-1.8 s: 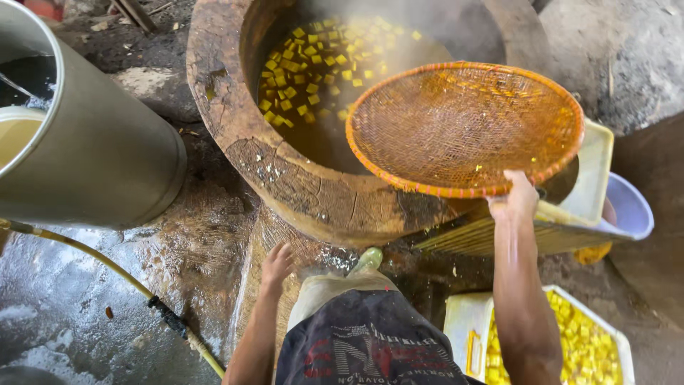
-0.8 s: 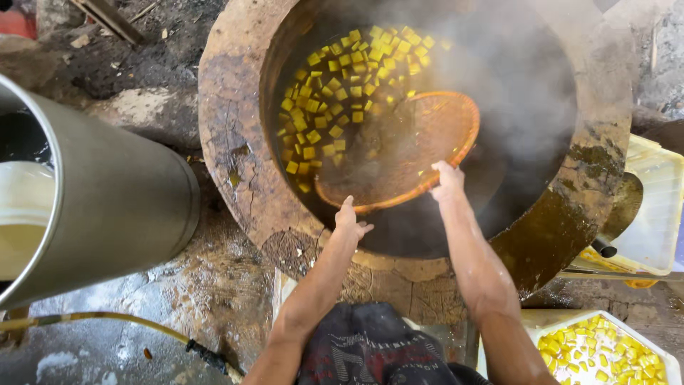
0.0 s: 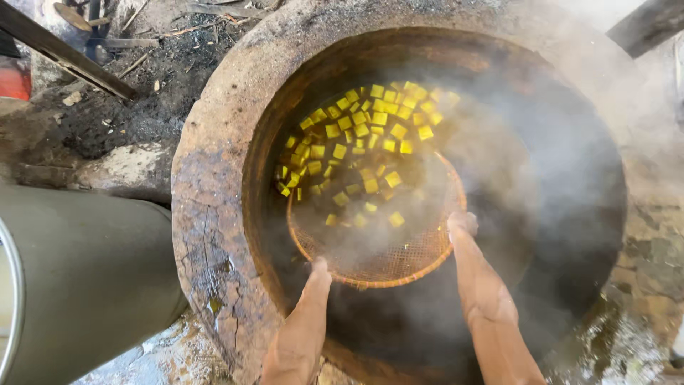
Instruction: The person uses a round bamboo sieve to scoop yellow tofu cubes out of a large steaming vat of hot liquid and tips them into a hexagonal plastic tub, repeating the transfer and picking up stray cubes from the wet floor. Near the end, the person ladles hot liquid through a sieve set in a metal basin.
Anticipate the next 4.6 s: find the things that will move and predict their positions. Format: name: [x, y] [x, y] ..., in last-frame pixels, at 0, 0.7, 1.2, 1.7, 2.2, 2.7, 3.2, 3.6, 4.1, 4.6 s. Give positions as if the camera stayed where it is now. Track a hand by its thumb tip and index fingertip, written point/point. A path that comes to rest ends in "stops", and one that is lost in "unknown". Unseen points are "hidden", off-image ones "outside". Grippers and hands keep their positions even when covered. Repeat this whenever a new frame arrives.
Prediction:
round woven bamboo sieve: [377, 214] [378, 190] [412, 242] [542, 367] outside outside outside outside outside outside
left hand: [323, 251]/[308, 251] [316, 227]/[305, 218] [327, 293]/[315, 277] outside/[398, 384] outside outside outside outside outside outside
right hand: [457, 206]/[461, 215] [463, 191]/[460, 195] [527, 265]/[523, 267] outside outside outside outside outside outside outside

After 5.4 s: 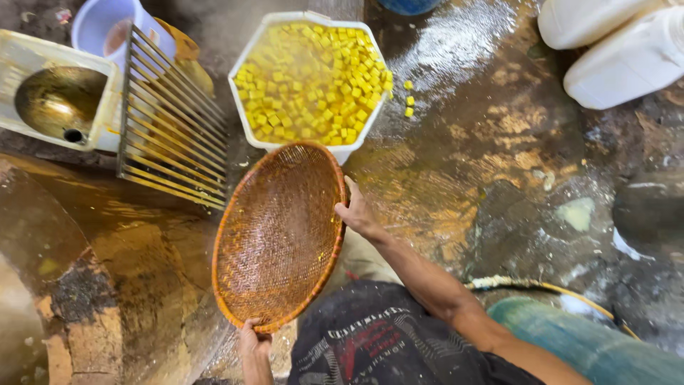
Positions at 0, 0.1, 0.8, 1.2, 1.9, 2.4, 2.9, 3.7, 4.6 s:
round woven bamboo sieve: [280, 235] [297, 252] [306, 246] [304, 243] [301, 229] [282, 201] [133, 226] outside outside
left hand: [256, 310]/[259, 304] [273, 319]/[279, 314] [275, 304]/[280, 309] [273, 304]/[269, 314] [271, 290]/[266, 286] [259, 263]/[247, 257] [124, 369]/[128, 347] outside outside
right hand: [338, 204]/[342, 179] [354, 218]/[354, 201] [367, 219]/[370, 204] [360, 212]/[362, 200] [361, 203]/[363, 203] [353, 194]/[346, 197] [255, 190]/[253, 189] [17, 306]/[24, 303] outside

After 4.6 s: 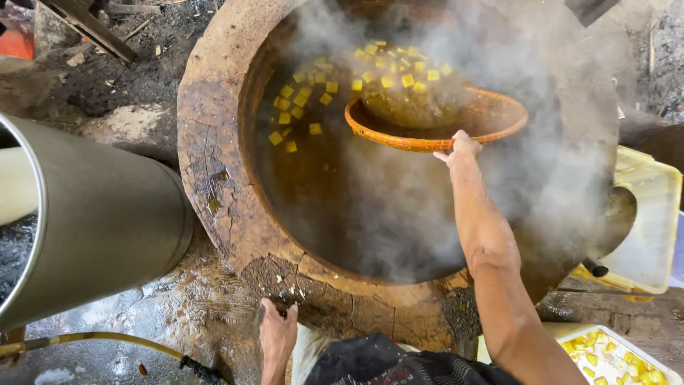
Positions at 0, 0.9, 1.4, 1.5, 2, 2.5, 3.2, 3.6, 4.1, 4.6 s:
round woven bamboo sieve: [436, 115] [393, 102] [371, 108] [372, 112] [356, 163] [349, 167] [352, 141] [362, 137] [393, 181] [492, 252]
left hand: [294, 306]/[258, 298] [294, 322]/[254, 319] [292, 303]/[265, 302] [297, 272]/[277, 262] [326, 211]/[324, 210] [320, 214]/[323, 211] [313, 183]/[303, 186] [319, 181]/[303, 173] [330, 228]/[319, 216] [394, 302]/[385, 286]
right hand: [453, 131]/[462, 132] [416, 123]/[423, 111] [394, 119]/[396, 105] [394, 123]/[396, 108] [403, 172]/[404, 167] [409, 132]/[413, 136] [421, 127]/[422, 130] [435, 130]/[435, 133] [489, 186]/[486, 189] [604, 314]/[599, 313]

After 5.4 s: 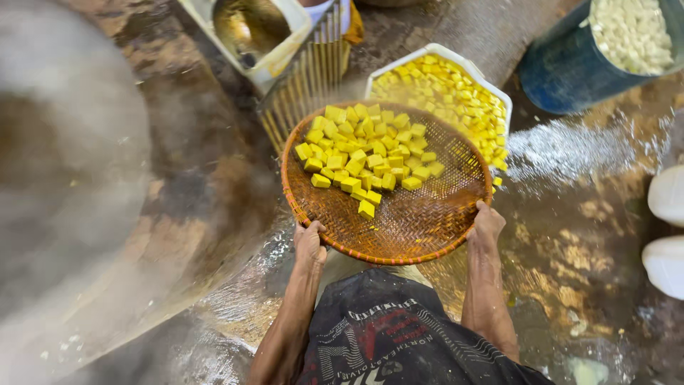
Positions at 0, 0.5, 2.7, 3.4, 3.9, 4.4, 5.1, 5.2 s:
round woven bamboo sieve: [387, 182] [441, 186] [324, 137] [182, 223] [65, 146] outside outside outside
left hand: [323, 226]/[311, 212] [388, 200]/[379, 193] [256, 215]/[222, 202] [201, 326]/[193, 324] [146, 326]/[139, 330] [81, 357]/[77, 363] [98, 353]/[96, 368] [93, 355]/[90, 369]
right hand: [479, 196]/[476, 200] [515, 195]/[513, 200] [467, 63]/[464, 63] [281, 197]/[274, 184] [117, 122]/[111, 99] outside outside outside

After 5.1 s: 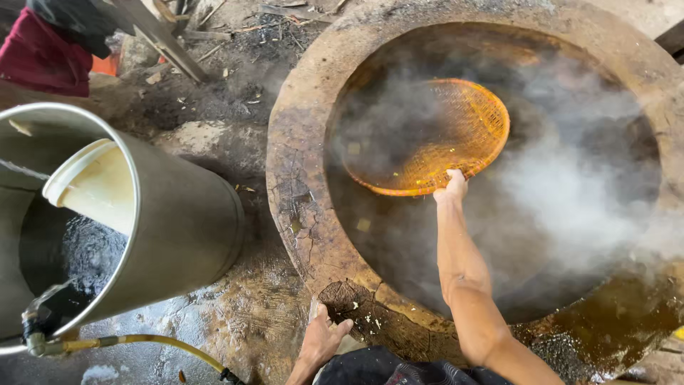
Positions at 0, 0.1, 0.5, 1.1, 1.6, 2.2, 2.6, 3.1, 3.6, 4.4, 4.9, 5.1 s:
round woven bamboo sieve: [427, 137] [432, 137] [485, 145] [623, 182] [541, 193] [445, 192] [427, 166] [428, 144] [442, 133] [652, 182] outside outside
left hand: [350, 324]/[326, 312] [348, 322]/[324, 309] [346, 322]/[321, 303] [345, 313]/[325, 306] [342, 309]/[315, 300] [346, 310]/[318, 299] [343, 310]/[321, 302] [346, 315]/[309, 304] [346, 313]/[308, 301] [349, 302]/[305, 280] [351, 318]/[326, 310] outside/[407, 383]
right hand: [449, 164]/[460, 153] [456, 160]/[462, 151] [514, 172]/[519, 159] [619, 215]/[640, 196] [574, 235]/[582, 216] [454, 207]/[459, 194] [435, 183]/[440, 171] [447, 161]/[449, 153] [467, 155]/[470, 142] outside outside outside

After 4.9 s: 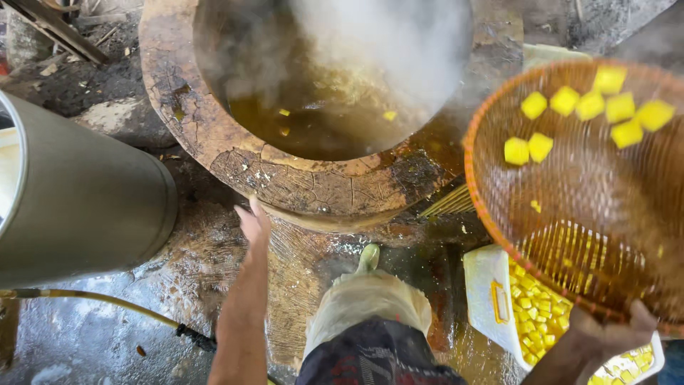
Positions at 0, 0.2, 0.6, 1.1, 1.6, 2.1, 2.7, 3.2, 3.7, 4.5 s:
round woven bamboo sieve: [593, 192] [596, 277] [587, 370] [655, 358] [679, 320] outside [435, 173] [471, 17] [410, 9] [364, 52]
left hand: [254, 197]/[237, 204] [338, 250]/[327, 256] outside/[550, 346] [627, 367]/[639, 361] [604, 308]/[615, 299] [602, 332]/[628, 332] [341, 305]/[326, 282] [301, 246]/[278, 230] [328, 204]/[301, 190] [326, 205]/[301, 196]
right hand: [636, 307]/[643, 297] [616, 360]/[620, 352] outside outside outside outside [506, 228]/[509, 214] [547, 28]/outside outside [392, 57]/[406, 52]

